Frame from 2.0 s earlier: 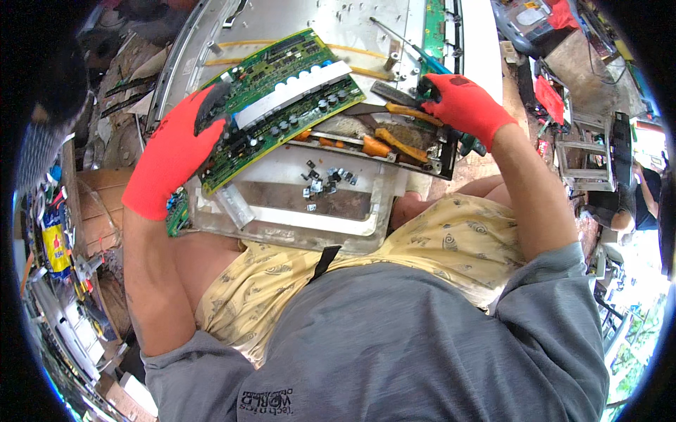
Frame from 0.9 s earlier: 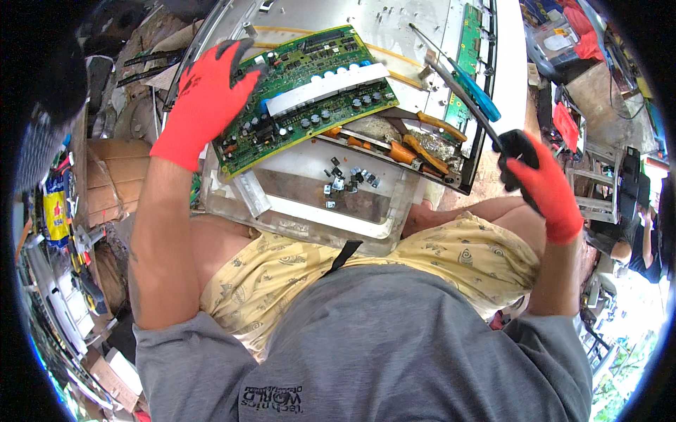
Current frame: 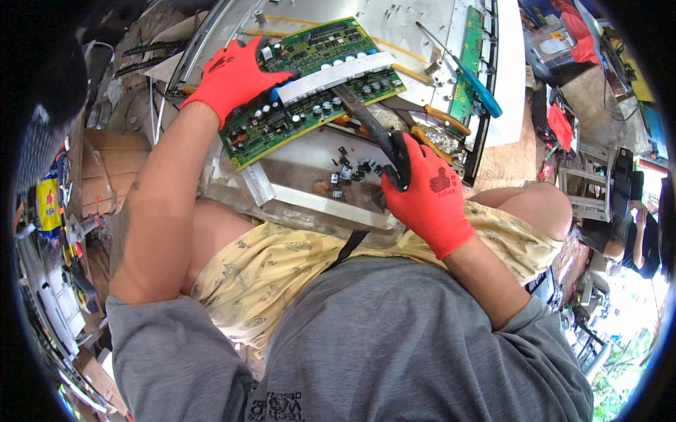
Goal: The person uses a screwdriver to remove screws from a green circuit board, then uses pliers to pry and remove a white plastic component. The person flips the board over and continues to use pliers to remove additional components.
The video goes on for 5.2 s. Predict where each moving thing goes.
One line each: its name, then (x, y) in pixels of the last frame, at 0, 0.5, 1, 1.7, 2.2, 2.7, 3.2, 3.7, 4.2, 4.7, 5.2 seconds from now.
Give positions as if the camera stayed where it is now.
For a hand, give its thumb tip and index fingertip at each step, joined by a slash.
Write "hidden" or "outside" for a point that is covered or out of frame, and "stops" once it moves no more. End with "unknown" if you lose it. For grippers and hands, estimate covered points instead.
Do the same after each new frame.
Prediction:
dark metal chisel: (373, 127) (375, 112) (379, 114) (375, 97) (370, 110) (374, 98) (390, 108) (377, 107) (369, 94) (369, 79) (387, 108)
right hand: (390, 173)/(401, 138) (403, 149)/(406, 126) (400, 161)/(401, 131) (405, 122)/(405, 101) (397, 144)/(398, 122) (409, 122)/(401, 88) (426, 139)/(414, 105) (414, 139)/(408, 117) (410, 113)/(411, 98) (401, 75)/(403, 65) (419, 124)/(410, 102)

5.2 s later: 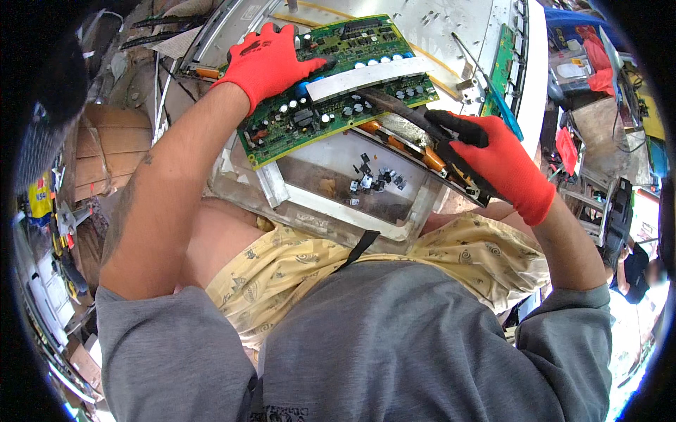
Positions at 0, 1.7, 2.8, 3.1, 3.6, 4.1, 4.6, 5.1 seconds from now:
dark metal chisel: (418, 121) (391, 110) (379, 120) (382, 106) (384, 119) (371, 120) (370, 105) (389, 116)
right hand: (450, 143)/(441, 118) (425, 133)/(430, 117) (408, 156)/(406, 134) (411, 134)/(414, 117) (411, 148)/(408, 130) (399, 150)/(399, 131) (398, 125)/(408, 111) (411, 133)/(412, 128)

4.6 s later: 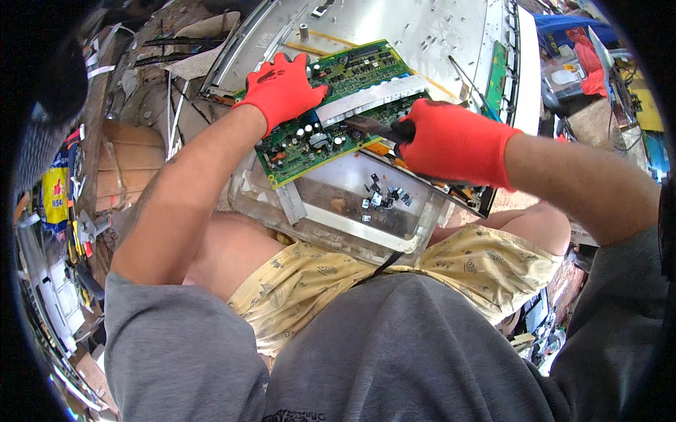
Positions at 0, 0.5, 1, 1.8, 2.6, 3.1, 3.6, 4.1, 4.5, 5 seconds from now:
green circuit board with metal heat sink: (340, 108) (347, 105) (344, 109) (342, 106) (346, 106) (352, 105) (352, 96) (343, 98) (346, 96) (351, 94)
dark metal chisel: (380, 129) (397, 138) (386, 140) (377, 134) (391, 149) (463, 159) (466, 144) (465, 151) (476, 158) (479, 156)
left hand: (322, 90)/(298, 60) (324, 87)/(298, 57) (324, 87)/(301, 58) (327, 88)/(299, 61) (323, 87)/(292, 55) (339, 75)/(318, 33) (375, 122)/(382, 89) (374, 147)/(366, 106) (375, 142)/(377, 102) (380, 136)/(388, 95)
right hand: (405, 146)/(413, 133) (417, 152)/(418, 147) (409, 166)/(409, 148) (394, 157)/(405, 148) (412, 172)/(406, 155) (483, 192)/(471, 164) (478, 176)/(470, 152) (475, 188)/(470, 154) (486, 190)/(482, 173) (490, 188)/(485, 174)

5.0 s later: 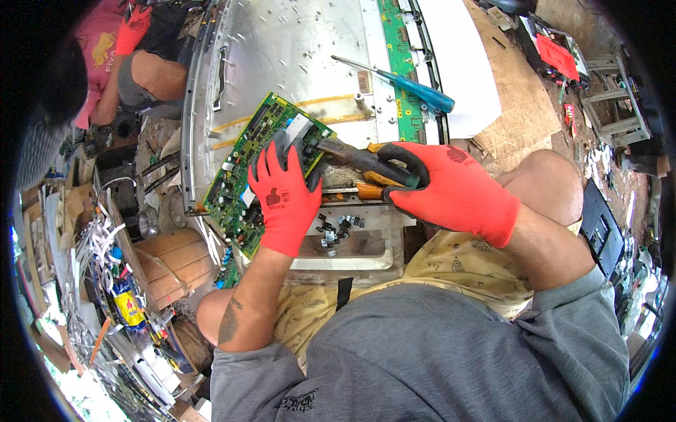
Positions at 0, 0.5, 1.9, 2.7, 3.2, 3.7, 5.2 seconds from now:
green circuit board with metal heat sink: (265, 166) (263, 174) (279, 169) (306, 179) (311, 183) (305, 178) (310, 174)
dark metal chisel: (370, 162) (343, 158) (346, 151) (391, 210) (392, 205) (391, 197) (396, 221)
left hand: (316, 177)/(294, 143) (258, 139)/(237, 120) (280, 115)/(250, 101) (337, 119)/(302, 106) (344, 125)/(315, 93) (341, 120)/(316, 91) (324, 191)/(311, 159)
right hand: (397, 190)/(397, 171) (373, 183)/(379, 166) (373, 198)/(374, 159) (408, 244)/(412, 244) (409, 241)/(422, 231) (408, 232)/(420, 223) (409, 254)/(426, 240)

